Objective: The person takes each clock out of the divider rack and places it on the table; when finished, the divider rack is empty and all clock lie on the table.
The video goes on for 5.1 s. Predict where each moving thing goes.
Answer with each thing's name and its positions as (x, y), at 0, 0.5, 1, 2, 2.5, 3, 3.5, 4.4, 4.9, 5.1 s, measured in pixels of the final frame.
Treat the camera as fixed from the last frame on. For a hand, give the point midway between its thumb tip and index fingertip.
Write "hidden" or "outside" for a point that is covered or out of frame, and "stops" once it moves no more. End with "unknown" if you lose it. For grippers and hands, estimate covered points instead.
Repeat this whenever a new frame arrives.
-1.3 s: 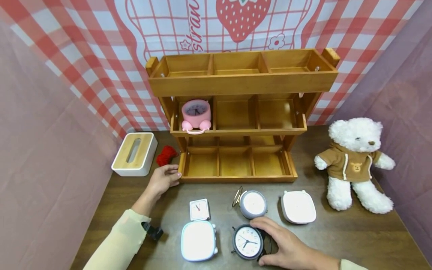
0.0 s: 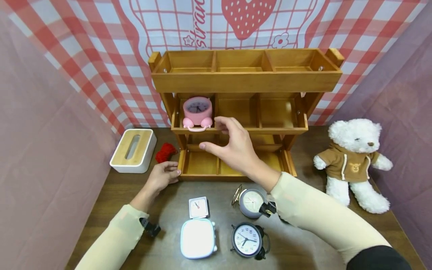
pink twin-bell alarm clock: (198, 112) (198, 112) (194, 112) (189, 108) (189, 112) (190, 113) (190, 118) (187, 122) (186, 125) (189, 125)
right hand: (208, 133) (203, 120) (195, 118) (191, 108) (194, 108) (191, 113) (193, 114) (189, 124) (187, 123) (190, 124)

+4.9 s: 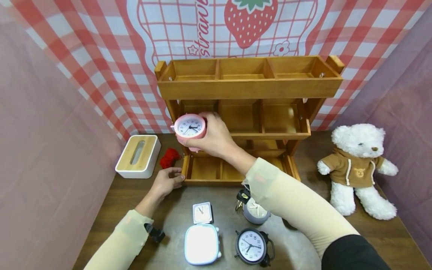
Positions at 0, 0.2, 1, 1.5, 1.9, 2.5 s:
pink twin-bell alarm clock: (190, 130) (193, 130) (255, 163) (300, 208) (316, 236) (310, 254)
right hand: (191, 128) (194, 129) (254, 165) (298, 208) (318, 235) (312, 253)

